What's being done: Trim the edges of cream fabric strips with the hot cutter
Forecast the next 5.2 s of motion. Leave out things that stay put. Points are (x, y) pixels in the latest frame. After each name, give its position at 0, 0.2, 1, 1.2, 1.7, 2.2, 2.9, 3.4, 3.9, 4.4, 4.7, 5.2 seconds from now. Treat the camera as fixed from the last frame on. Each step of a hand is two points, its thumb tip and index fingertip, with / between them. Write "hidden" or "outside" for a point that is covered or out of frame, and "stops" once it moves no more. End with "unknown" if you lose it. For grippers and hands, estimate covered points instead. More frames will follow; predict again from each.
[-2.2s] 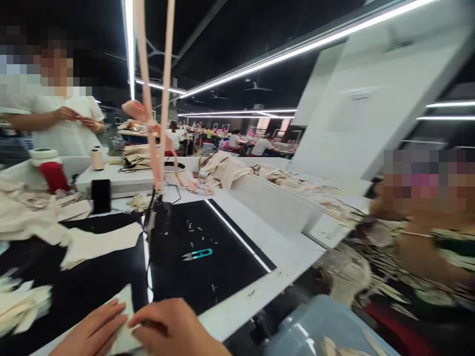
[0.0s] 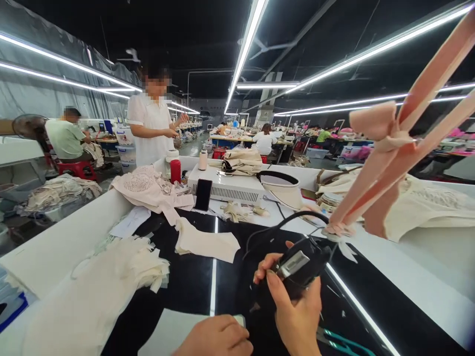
black handheld hot cutter: (298, 267) (301, 266) (296, 272) (296, 272) (297, 270) (301, 270) (296, 270) (290, 269) (285, 270) (296, 269) (326, 295) (337, 307)
cream fabric piece: (177, 334) (172, 344) (168, 347) (167, 345) (167, 346) (166, 347) (165, 345) (166, 345) (166, 342) (163, 328) (160, 326) (171, 326)
left hand: (250, 350)/(249, 348) (242, 352)/(248, 350) (239, 347)/(245, 341) (240, 348)/(245, 344) (233, 350)/(242, 343) (233, 349)/(240, 341) (233, 347)/(240, 339) (233, 345)/(240, 341) (238, 346)/(240, 338) (222, 310)/(228, 312) (218, 304)/(228, 302) outside
right hand: (266, 259)/(282, 246) (266, 265)/(284, 247) (261, 272)/(276, 248) (261, 272)/(277, 248) (261, 271)/(274, 248) (264, 270)/(278, 250) (259, 269)/(272, 250) (255, 269)/(268, 250) (250, 270)/(262, 251) (262, 272)/(273, 255) (285, 291)/(295, 272) (295, 309)/(305, 286)

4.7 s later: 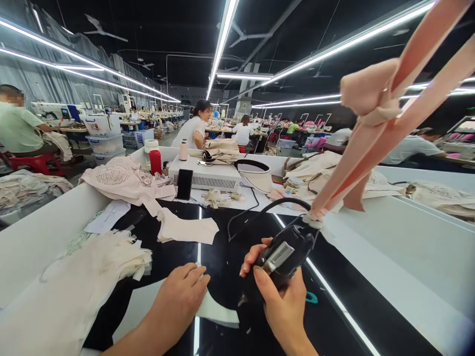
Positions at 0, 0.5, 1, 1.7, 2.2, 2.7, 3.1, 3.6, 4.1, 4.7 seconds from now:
black handheld hot cutter: (285, 257) (292, 265) (284, 271) (284, 268) (288, 272) (287, 268) (284, 266) (295, 272) (290, 279) (287, 273)
cream fabric piece: (147, 307) (157, 305) (156, 302) (155, 302) (154, 302) (154, 302) (155, 302) stops
left hand: (200, 279)/(209, 276) (224, 327)/(227, 326) (236, 345)/(231, 318) (224, 345)/(232, 316) (224, 347)/(231, 319) (225, 348)/(231, 321) (227, 346)/(230, 319) (226, 345)/(231, 318) (231, 348)/(231, 320) (232, 340)/(233, 326)
right hand: (253, 258)/(262, 242) (260, 270)/(268, 252) (256, 270)/(264, 253) (254, 274)/(264, 254) (258, 275)/(266, 256) (254, 271)/(265, 254) (254, 270)/(264, 252) (263, 275)/(270, 259) (260, 275)/(268, 260) (258, 274)/(267, 259)

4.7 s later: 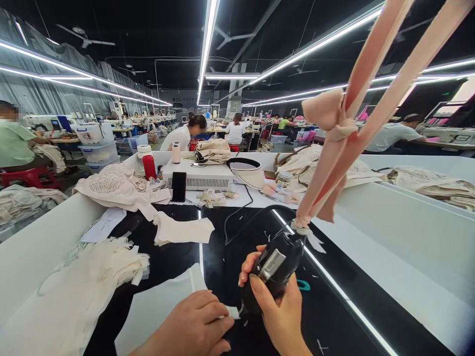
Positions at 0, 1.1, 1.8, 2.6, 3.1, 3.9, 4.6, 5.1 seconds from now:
black handheld hot cutter: (275, 265) (280, 259) (260, 252) (258, 252) (259, 252) (275, 253) (279, 258) (267, 261)
left hand: (232, 337)/(232, 323) (219, 334)/(223, 320) (220, 339)/(223, 323) (222, 334)/(224, 321) (221, 333)/(223, 322) (220, 332)/(222, 320) (217, 329)/(221, 314) (216, 328)/(221, 314)
right hand: (249, 269)/(258, 254) (249, 268)/(259, 250) (233, 257)/(244, 244) (231, 258)/(243, 244) (232, 257)/(244, 245) (245, 258)/(256, 245) (247, 263)/(257, 247) (238, 265)/(248, 250)

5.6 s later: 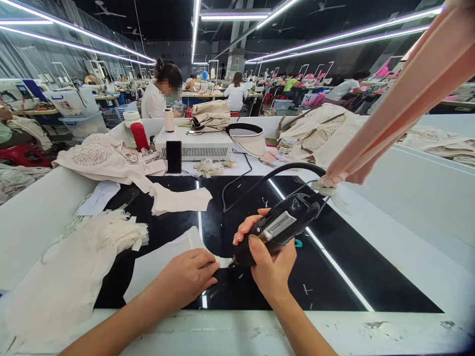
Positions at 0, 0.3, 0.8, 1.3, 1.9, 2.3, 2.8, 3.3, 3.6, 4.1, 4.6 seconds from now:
black handheld hot cutter: (281, 222) (281, 222) (276, 217) (263, 203) (264, 203) (250, 201) (240, 207) (245, 204) (244, 204) (241, 203) (248, 208)
cream fabric piece: (159, 262) (159, 263) (183, 254) (209, 276) (201, 287) (196, 290) (195, 293) stops
left hand: (214, 279)/(219, 268) (215, 281)/(219, 269) (201, 250)/(204, 254) (199, 276)/(202, 280) (216, 272)/(223, 245) (210, 276)/(211, 251) (207, 277)/(213, 252) (206, 278)/(206, 257) stops
right hand: (248, 230)/(259, 214) (248, 229)/(258, 214) (249, 221)/(258, 208) (239, 208)/(246, 199) (238, 212)/(248, 204) (227, 213)/(235, 207) (215, 220)/(226, 212) (223, 213)/(230, 209) (223, 215)/(232, 210) (222, 214)/(230, 209) (222, 222)/(231, 213)

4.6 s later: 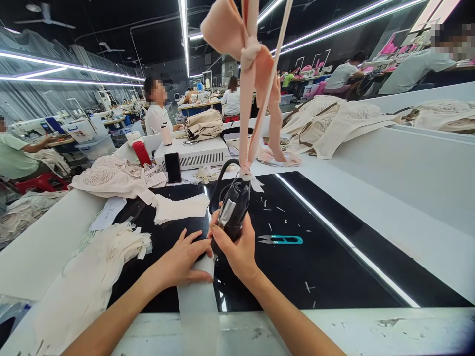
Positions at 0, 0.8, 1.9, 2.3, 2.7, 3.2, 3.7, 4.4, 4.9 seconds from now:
black handheld hot cutter: (234, 209) (230, 216) (233, 219) (238, 221) (242, 224) (241, 216) (247, 214) (257, 223) (214, 200)
cream fabric piece: (197, 298) (197, 301) (203, 267) (207, 271) (208, 274) (196, 297) (196, 290) stops
left hand: (209, 283)/(211, 260) (209, 285)/(217, 252) (200, 277)/(203, 283) (197, 279)/(208, 273) (199, 275)/(211, 270) (194, 276)/(211, 275) (196, 259)/(207, 256) (198, 262)/(206, 261) (196, 265)/(206, 262)
right hand: (210, 223)/(220, 215) (208, 230)/(215, 221) (211, 232)/(217, 221) (214, 233)/(223, 222) (216, 235)/(227, 224) (211, 226)/(229, 216) (223, 222)/(232, 207) (231, 232)/(236, 214) (196, 207)/(204, 195)

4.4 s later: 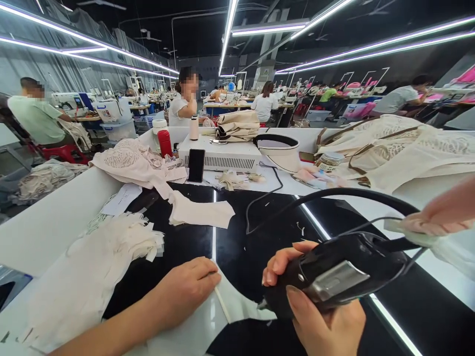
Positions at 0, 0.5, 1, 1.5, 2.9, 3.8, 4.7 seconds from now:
black handheld hot cutter: (338, 277) (262, 221) (261, 218) (260, 222) (271, 230) (335, 265) (281, 238)
cream fabric piece: (206, 316) (207, 317) (204, 320) (203, 317) (203, 318) (207, 325) (204, 329)
left hand: (211, 283)/(221, 283) (208, 285)/(220, 284) (209, 285)/(223, 282) (209, 282)/(223, 281) (207, 286)/(223, 282) (215, 299)/(228, 294) (214, 298)/(231, 295)
right hand: (287, 276)/(293, 249) (234, 224)/(244, 209) (231, 224)/(243, 210) (228, 225)/(240, 215) (238, 235)/(249, 221) (286, 263)/(298, 244) (244, 240)/(258, 228)

